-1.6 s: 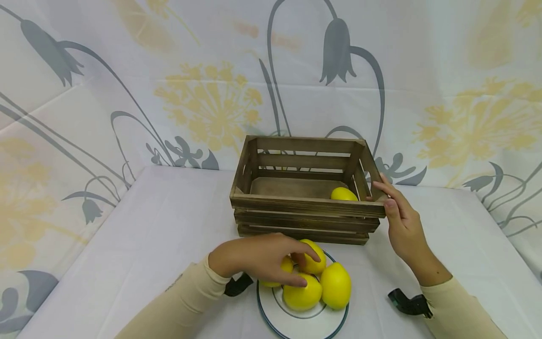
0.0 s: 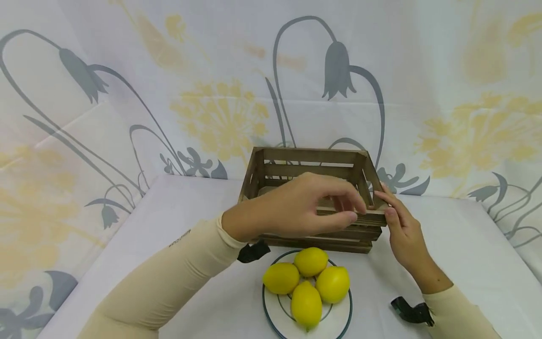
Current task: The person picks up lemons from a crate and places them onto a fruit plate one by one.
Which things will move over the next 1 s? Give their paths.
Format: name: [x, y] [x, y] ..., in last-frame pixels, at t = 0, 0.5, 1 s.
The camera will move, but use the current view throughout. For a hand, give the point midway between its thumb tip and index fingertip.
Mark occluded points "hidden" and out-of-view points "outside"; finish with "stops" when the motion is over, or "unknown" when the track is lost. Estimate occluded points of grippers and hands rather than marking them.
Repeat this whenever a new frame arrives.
left hand: [359, 216] [396, 174] [373, 166]

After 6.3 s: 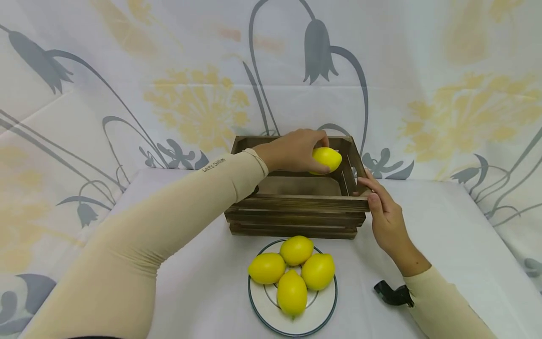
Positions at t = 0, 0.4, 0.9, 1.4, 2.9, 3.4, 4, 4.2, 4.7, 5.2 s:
yellow lemon: [324, 160] [320, 159] [320, 179] [319, 204] [297, 255] [297, 260] [297, 262] stops
left hand: [331, 161] [327, 160] [325, 180] [325, 205] [306, 254] [307, 260] [306, 262] stops

